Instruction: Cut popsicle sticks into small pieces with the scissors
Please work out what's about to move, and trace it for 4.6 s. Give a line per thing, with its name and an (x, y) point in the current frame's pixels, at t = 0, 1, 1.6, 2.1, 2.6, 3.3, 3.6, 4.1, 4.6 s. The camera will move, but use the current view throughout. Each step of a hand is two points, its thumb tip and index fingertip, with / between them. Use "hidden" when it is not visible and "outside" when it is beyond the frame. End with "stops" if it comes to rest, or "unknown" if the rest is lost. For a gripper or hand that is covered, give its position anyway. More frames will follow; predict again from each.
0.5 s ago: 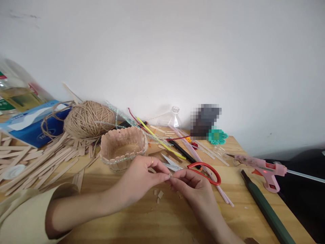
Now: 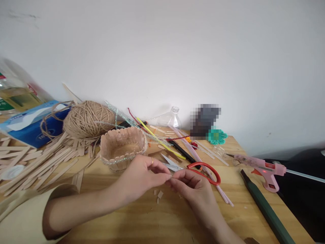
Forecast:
left hand: (169, 175)/(172, 178) (168, 172)/(168, 177) (170, 173)/(169, 178) (170, 175)/(169, 181) (172, 178)/(170, 185) (173, 178)/(170, 183) stops
right hand: (166, 178)/(171, 183) (165, 180)/(168, 182) (168, 177)/(169, 183) (169, 178)/(172, 184) (169, 180)/(174, 186) (168, 181)/(173, 186) (168, 181)/(174, 186) (169, 180)/(173, 189) (171, 181)/(171, 176)

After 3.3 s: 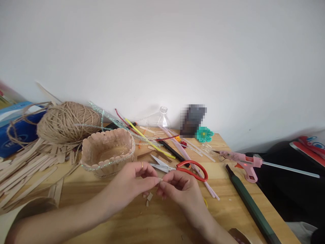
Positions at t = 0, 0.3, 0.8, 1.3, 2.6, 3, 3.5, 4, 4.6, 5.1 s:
small popsicle stick piece: (160, 180) (161, 180) (160, 180) (160, 178) (160, 179) (159, 179) (160, 176) (158, 174) (159, 182) (158, 181)
left hand: (160, 179)/(158, 184) (159, 177)/(157, 184) (159, 176)/(156, 183) (161, 175)/(157, 182) (160, 177)/(158, 183) (161, 175)/(159, 184) (160, 173)/(159, 176) (158, 171)/(156, 175) (160, 180)/(158, 180) (160, 182)/(158, 181)
right hand: (155, 182)/(161, 186) (155, 182)/(162, 186) (157, 181)/(161, 189) (159, 182)/(159, 176) (160, 180)/(156, 181) (162, 179)/(157, 181) (162, 178)/(159, 180) (161, 181)/(157, 186) (161, 182)/(159, 190) (174, 183)/(177, 188)

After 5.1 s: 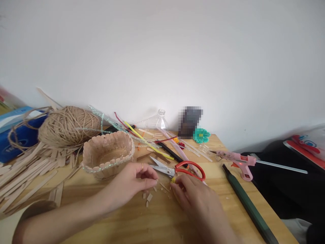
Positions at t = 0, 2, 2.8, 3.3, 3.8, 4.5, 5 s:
scissors with red and yellow handles: (172, 173) (173, 173) (166, 179) (169, 178) (169, 179) stops
small popsicle stick piece: (157, 181) (151, 157) (149, 157) (150, 157) (150, 157) (147, 154) (146, 153)
left hand: (159, 181)/(158, 181) (151, 157)/(148, 155) (148, 157)/(143, 153) (150, 159)/(145, 153) (150, 156)/(148, 158) (146, 154)/(143, 152) (146, 153)/(142, 153)
right hand: (173, 183)/(176, 188) (159, 190)/(159, 187) (156, 197)/(157, 193) (159, 197)/(159, 195) (160, 200)/(158, 198) (157, 199)/(164, 197) (158, 200)/(167, 200)

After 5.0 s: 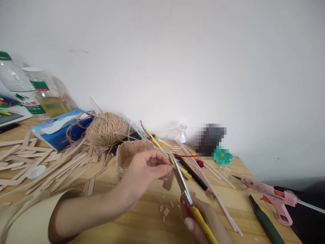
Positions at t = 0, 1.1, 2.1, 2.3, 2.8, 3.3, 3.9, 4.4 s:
right hand: (184, 218)/(188, 221) (183, 215)/(189, 222) (183, 218)/(190, 225) (176, 220)/(193, 226) (176, 223)/(195, 228) (186, 217)/(192, 225) (189, 222)/(187, 225) (189, 223)/(184, 223)

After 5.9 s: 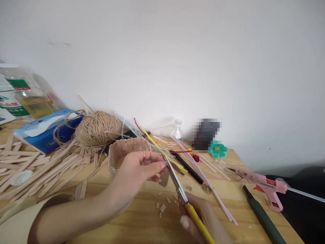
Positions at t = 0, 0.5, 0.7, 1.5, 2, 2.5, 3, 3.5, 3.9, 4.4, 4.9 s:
small popsicle stick piece: (167, 163) (168, 164) (167, 165) (168, 166) (167, 166) (168, 166) (169, 167) (168, 168) (169, 169) stops
left hand: (167, 162)/(166, 165) (169, 163)/(168, 166) (168, 163)/(168, 167) (168, 166)/(168, 170) (168, 165)/(168, 168) (167, 166)/(168, 171) (168, 167)/(168, 170) (166, 168)/(168, 171) (167, 168)/(168, 171) (169, 168)/(168, 171) (170, 169)/(169, 173)
right hand: (180, 216)/(186, 218) (182, 218)/(180, 216) (179, 218)/(181, 216) (179, 221)/(180, 219) (177, 215)/(180, 217) (180, 219)/(176, 214) (179, 220)/(176, 216) (176, 218)/(178, 219) (173, 219)/(179, 221) (174, 221)/(191, 224) (182, 223)/(176, 221)

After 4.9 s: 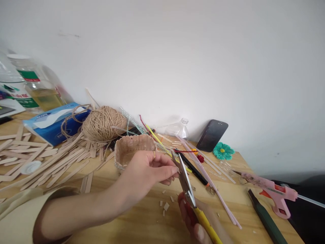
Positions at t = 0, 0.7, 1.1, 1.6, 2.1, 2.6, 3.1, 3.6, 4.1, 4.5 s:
left hand: (178, 169)/(177, 173) (174, 171)/(175, 175) (175, 172)/(175, 176) (176, 170)/(175, 175) (177, 170)/(176, 175) (178, 165)/(177, 170) (175, 163)/(172, 168) (176, 166)/(175, 172) stops
right hand: (190, 225)/(181, 221) (186, 229)/(183, 218) (184, 227)/(194, 222) (185, 227)/(186, 218) (182, 226)/(192, 223) (188, 224)/(183, 219) (185, 226)/(176, 210) (185, 226)/(175, 212) (190, 230)/(176, 210) (189, 230)/(178, 200)

